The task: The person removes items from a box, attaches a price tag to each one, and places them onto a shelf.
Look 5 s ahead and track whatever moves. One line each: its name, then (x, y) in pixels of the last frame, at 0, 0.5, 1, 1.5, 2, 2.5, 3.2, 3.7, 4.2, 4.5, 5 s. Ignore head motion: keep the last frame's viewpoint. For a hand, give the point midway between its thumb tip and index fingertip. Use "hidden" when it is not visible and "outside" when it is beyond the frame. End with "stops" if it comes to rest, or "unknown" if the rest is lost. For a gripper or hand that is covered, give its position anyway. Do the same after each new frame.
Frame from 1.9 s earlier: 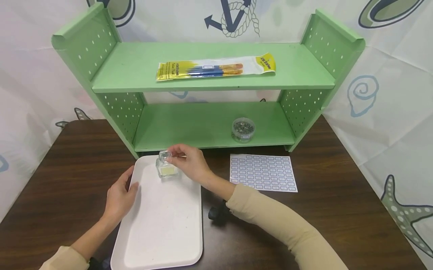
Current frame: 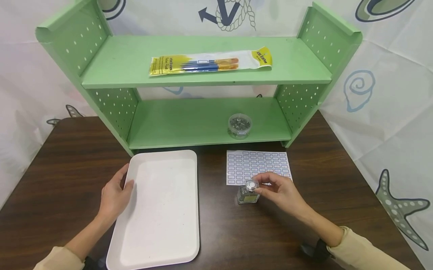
right hand: (249, 187) (250, 189) (250, 189) (268, 163) (282, 157) (280, 157) (280, 159) (281, 159) (281, 159) (282, 158) (281, 154)

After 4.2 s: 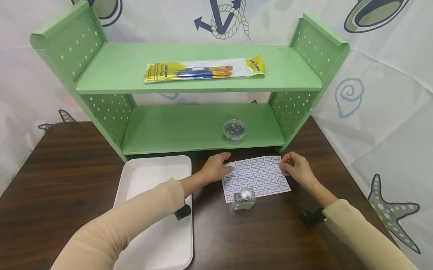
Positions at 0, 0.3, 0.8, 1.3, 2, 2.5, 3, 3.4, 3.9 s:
sheet of blue-bordered price labels: (256, 178) (255, 177) (252, 176) (246, 170) (241, 172) stops
right hand: (275, 164) (276, 163) (276, 159) (273, 154) (268, 155) stops

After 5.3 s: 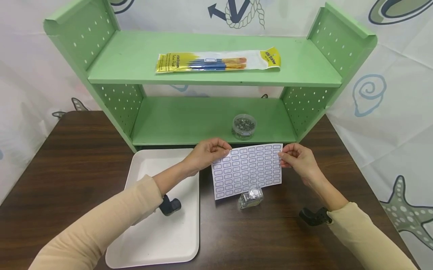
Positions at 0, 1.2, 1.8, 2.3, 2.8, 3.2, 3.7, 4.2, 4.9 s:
single small price sticker: hidden hidden hidden hidden hidden hidden hidden (233, 154) (229, 166)
left hand: (224, 152) (225, 155) (228, 160) (228, 160) (227, 157) (227, 156) (227, 158) (225, 155) (219, 166)

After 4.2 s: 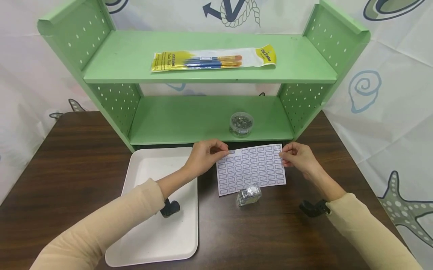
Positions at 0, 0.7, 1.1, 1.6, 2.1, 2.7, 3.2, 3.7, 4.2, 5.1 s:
clear glass perfume bottle: (249, 197) (249, 197) (249, 197) (249, 197) (249, 197) (252, 193) (252, 191) (252, 190) stops
single small price sticker: (230, 152) (226, 164) (239, 173) (251, 183) (254, 200) (253, 202) (252, 197) (251, 195) (251, 193) (251, 191)
left hand: (222, 153) (216, 164) (229, 173) (241, 183) (243, 201) (243, 204) (242, 199) (241, 196) (240, 193) (241, 192)
right hand: (276, 154) (280, 153) (263, 160) (251, 184) (253, 201) (253, 203) (252, 198) (252, 196) (252, 194) (252, 192)

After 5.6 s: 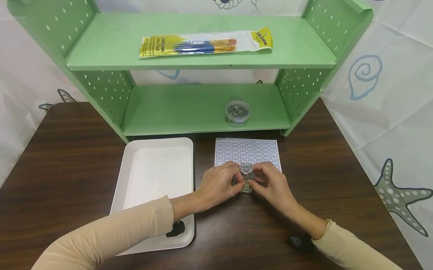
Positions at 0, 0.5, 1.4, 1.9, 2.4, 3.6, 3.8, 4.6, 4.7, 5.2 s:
clear glass perfume bottle: (246, 178) (246, 180) (245, 180) (244, 181) (244, 182) (244, 186) (244, 186) (244, 187) (244, 187) (238, 181)
right hand: (245, 177) (244, 178) (244, 178) (244, 180) (245, 182) (314, 102) (315, 91) (307, 89) stops

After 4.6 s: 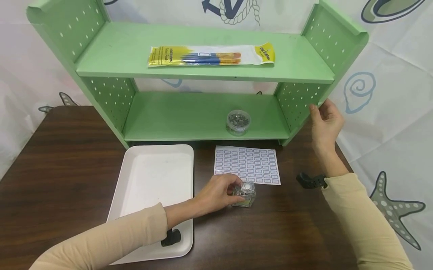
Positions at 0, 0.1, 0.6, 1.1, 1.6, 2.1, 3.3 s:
clear glass perfume bottle: (244, 194) (244, 195) (239, 188) (215, 153) (193, 127) (188, 123) (187, 123)
left hand: (238, 195) (238, 195) (231, 186) (205, 153) (184, 128) (179, 121) (178, 121)

